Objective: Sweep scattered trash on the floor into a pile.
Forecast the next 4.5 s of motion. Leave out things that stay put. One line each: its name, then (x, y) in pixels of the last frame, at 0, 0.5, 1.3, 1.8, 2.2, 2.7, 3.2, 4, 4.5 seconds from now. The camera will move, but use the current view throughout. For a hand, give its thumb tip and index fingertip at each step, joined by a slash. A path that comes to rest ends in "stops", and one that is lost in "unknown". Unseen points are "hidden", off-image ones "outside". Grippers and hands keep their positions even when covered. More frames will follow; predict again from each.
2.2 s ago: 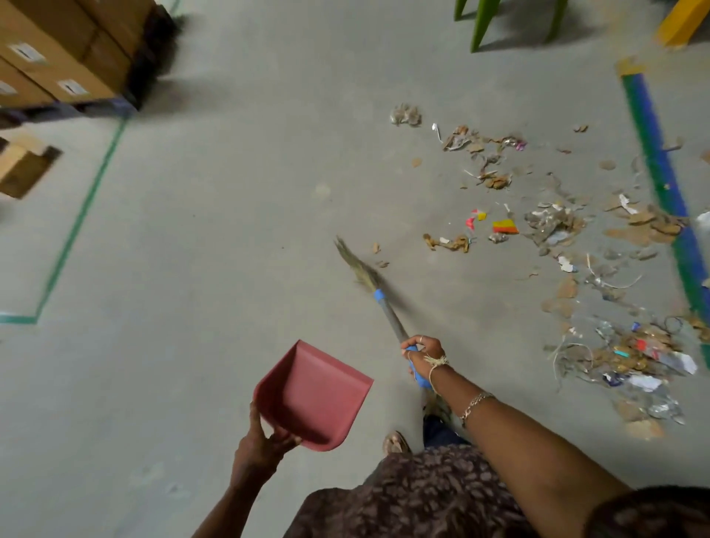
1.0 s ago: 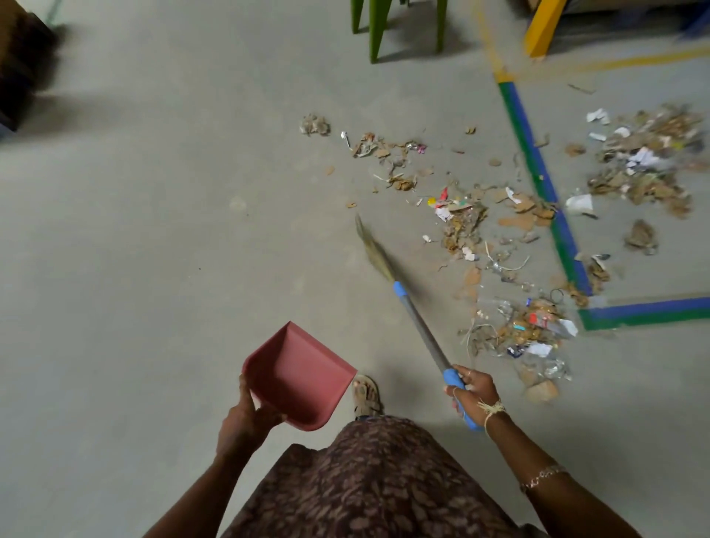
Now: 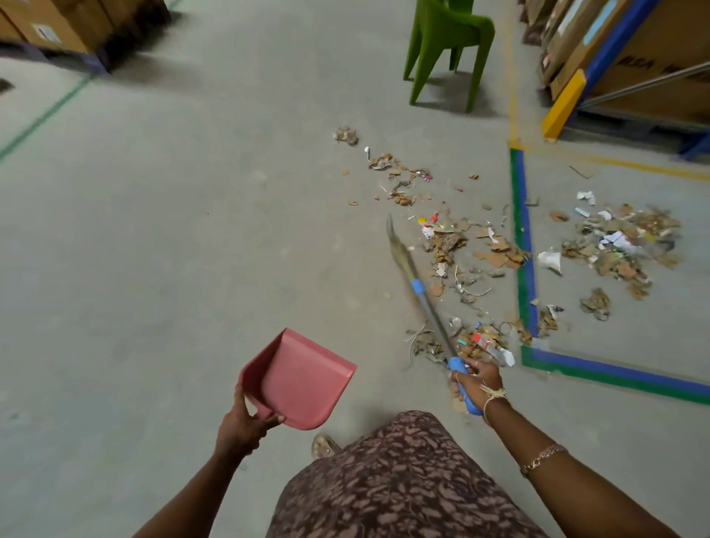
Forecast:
red plastic dustpan: (296, 379) (379, 420) (475, 490) outside outside outside outside outside outside
grass broom with blue and grey handle: (418, 287) (456, 357) (576, 375) (581, 451) (664, 373) (631, 454) (640, 460) (651, 414) (645, 537)
left hand: (284, 422)/(245, 380) (376, 470)/(327, 431) outside/(418, 508) outside outside outside outside outside outside
right hand: (455, 381)/(458, 370) (509, 414)/(504, 408) (642, 470)/(632, 441) (639, 522)/(623, 499) (685, 460)/(677, 434) outside/(705, 514) outside outside outside

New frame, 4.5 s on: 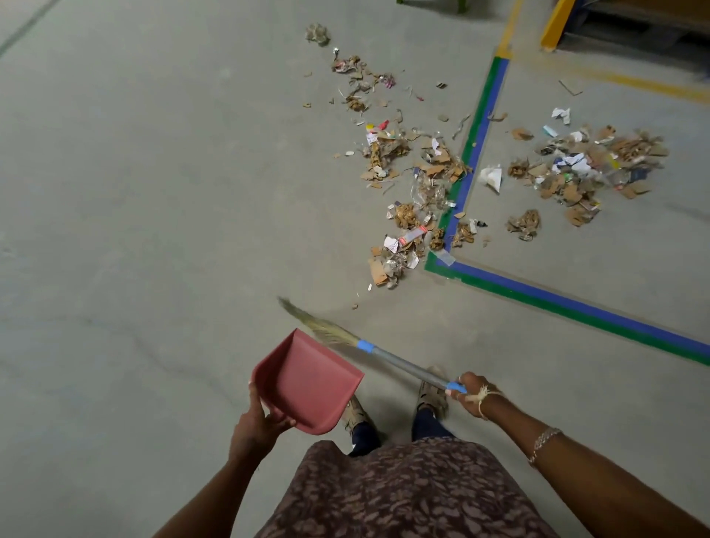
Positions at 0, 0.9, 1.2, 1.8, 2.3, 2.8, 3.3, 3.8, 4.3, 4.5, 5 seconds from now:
red plastic dustpan: (305, 382) (350, 355) (357, 344) (412, 294) (391, 239) (353, 245) (357, 245) (393, 224) (393, 231) (397, 230) (419, 230)
grass broom with blue and grey handle: (366, 347) (444, 249) (430, 292) (564, 235) (525, 170) (389, 198) (467, 177) (510, 147) (448, 218) (482, 200) (570, 160)
left hand: (296, 423)/(251, 383) (337, 393)/(297, 348) (347, 383)/(301, 340) (403, 331)/(361, 291) (385, 268)/(346, 235) (352, 273)/(309, 251) (356, 271)/(309, 253) (385, 252)/(344, 222) (384, 259)/(344, 228) (390, 257)/(346, 230) (409, 259)/(371, 227)
right hand: (448, 392)/(459, 383) (508, 359)/(510, 355) (506, 356)/(512, 346) (596, 304)/(602, 310) (574, 260)/(576, 269) (451, 235)/(453, 232) (493, 223)/(499, 233) (530, 230)/(537, 232) (505, 257)/(507, 259) (526, 248)/(534, 250) (586, 243)/(587, 245)

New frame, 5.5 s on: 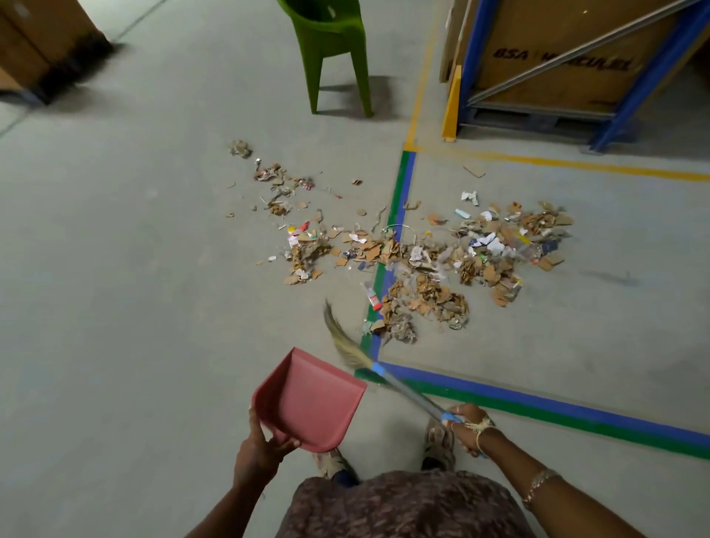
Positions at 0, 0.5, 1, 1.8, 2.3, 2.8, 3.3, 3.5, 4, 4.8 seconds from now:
red plastic dustpan: (307, 399) (370, 413) (401, 443) (470, 516) (516, 447) (552, 404) (555, 378) (558, 367) (560, 375) (542, 377)
grass broom with blue and grey handle: (378, 369) (481, 305) (478, 324) (549, 360) (586, 302) (590, 334) (617, 261) (643, 258) (590, 317) (632, 251)
left hand: (298, 449)/(251, 410) (374, 462)/(315, 433) (413, 496)/(346, 467) outside (547, 506)/(472, 480) (586, 456)/(512, 432) (582, 425)/(512, 396) (583, 412)/(518, 385) (587, 422)/(523, 394) (566, 424)/(500, 396)
right hand: (447, 419)/(453, 411) (527, 366)/(531, 365) (552, 394)/(548, 379) (612, 406)/(612, 411) (669, 377)/(660, 361) (671, 366)/(662, 361) (687, 320)/(679, 311) outside (678, 360)/(663, 353) outside/(707, 327)

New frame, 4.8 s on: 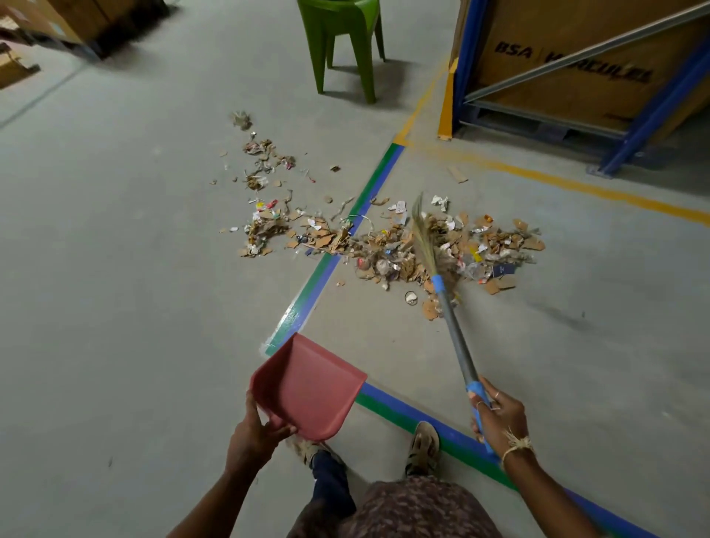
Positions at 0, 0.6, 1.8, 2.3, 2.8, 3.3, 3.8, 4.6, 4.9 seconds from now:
red plastic dustpan: (306, 386) (218, 360) (103, 305) (121, 272) (83, 244) (53, 226) (67, 200) (101, 167) (106, 170)
grass broom with blue and grey handle: (438, 284) (327, 306) (156, 221) (221, 220) (185, 206) (123, 182) (160, 195) (179, 166) (156, 192)
left hand: (296, 433)/(254, 392) (198, 398)/(168, 355) (82, 335)/(46, 314) (100, 296)/(79, 265) (57, 266)/(49, 233) (29, 246)/(18, 220) (40, 217)/(34, 193) (74, 174)/(86, 148) (77, 177)/(91, 151)
right hand: (473, 399)/(482, 381) (345, 348)/(353, 350) (179, 256)/(191, 254) (213, 260)/(223, 269) (153, 265)/(166, 272) (117, 236)/(136, 236) (153, 233)/(149, 237) (133, 220)/(141, 220) (135, 234)/(139, 234)

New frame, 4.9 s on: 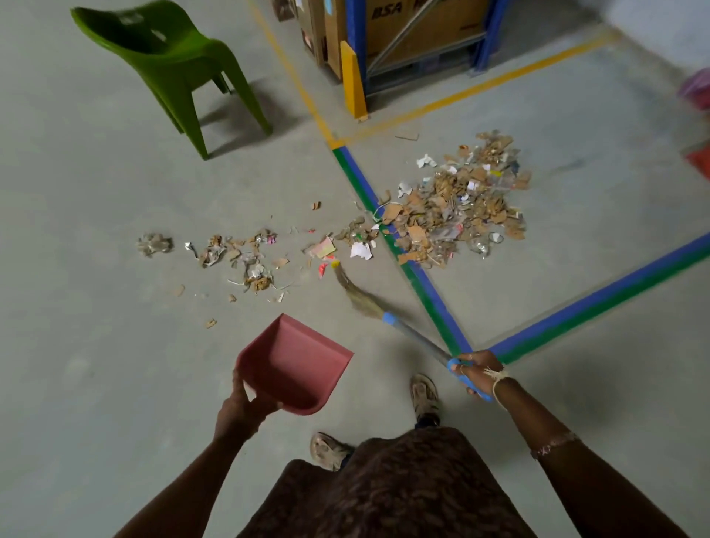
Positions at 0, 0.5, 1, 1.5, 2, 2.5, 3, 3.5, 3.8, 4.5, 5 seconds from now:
red plastic dustpan: (293, 364) (353, 337) (341, 335) (214, 421) (127, 447) (168, 378) (193, 353) (217, 314) (230, 303) (111, 333) outside
grass broom with blue and grey handle: (389, 318) (490, 273) (429, 234) (227, 323) (222, 329) (242, 302) (262, 274) (328, 267) (368, 227) (184, 251) (22, 295)
left hand: (280, 406)/(240, 368) (347, 376)/(304, 340) (337, 376)/(286, 343) (220, 468)/(160, 457) (123, 498)/(64, 484) (156, 421)/(113, 390) (174, 392)/(139, 357) (202, 351)/(166, 320) (215, 339)/(176, 306) (98, 373)/(55, 345) outside
right hand: (454, 367)/(455, 362) (536, 345)/(540, 336) (483, 329)/(488, 311) (308, 368)/(310, 349) (249, 372)/(250, 375) unknown

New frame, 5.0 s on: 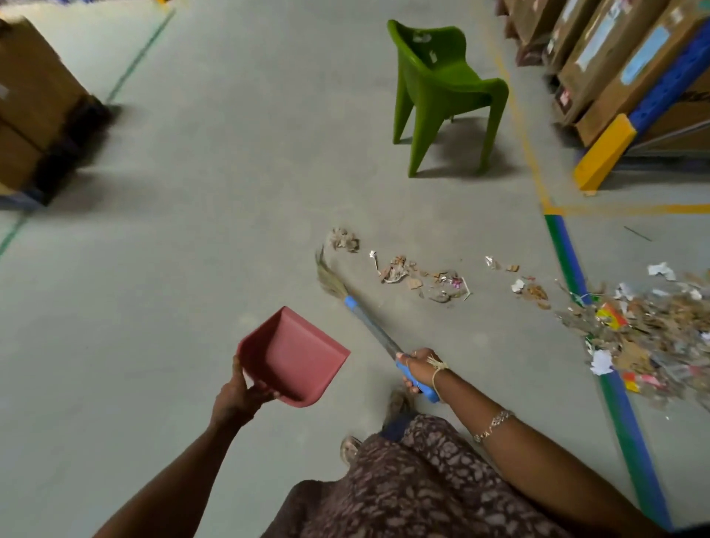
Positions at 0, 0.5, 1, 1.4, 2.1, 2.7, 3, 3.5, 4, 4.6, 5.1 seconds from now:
red plastic dustpan: (291, 356) (297, 317) (298, 274) (229, 248) (203, 232) (222, 224) (239, 228) (296, 233) (333, 228) (312, 205) (325, 193)
grass broom with blue and grey handle: (351, 302) (416, 328) (489, 309) (308, 212) (313, 237) (298, 203) (276, 224) (404, 253) (432, 230) (364, 251) (420, 238)
left hand: (279, 397)/(240, 355) (275, 346)/(255, 307) (273, 296)/(262, 258) (201, 265)/(199, 230) (177, 250)/(173, 220) (195, 242)/(197, 212) (213, 243)/(213, 210) (266, 246)/(271, 208) (304, 237)/(310, 202) (285, 212)/(295, 183) (297, 196)/(311, 168)
right hand: (398, 357)/(401, 368) (437, 383)/(442, 393) (439, 358)/(434, 369) (295, 275)/(294, 277) (298, 271)/(302, 277) (294, 264)/(294, 267) (285, 266)/(285, 267) (384, 299)/(384, 303) (396, 297)/(398, 297) (350, 287)/(348, 298) (372, 278)/(363, 278)

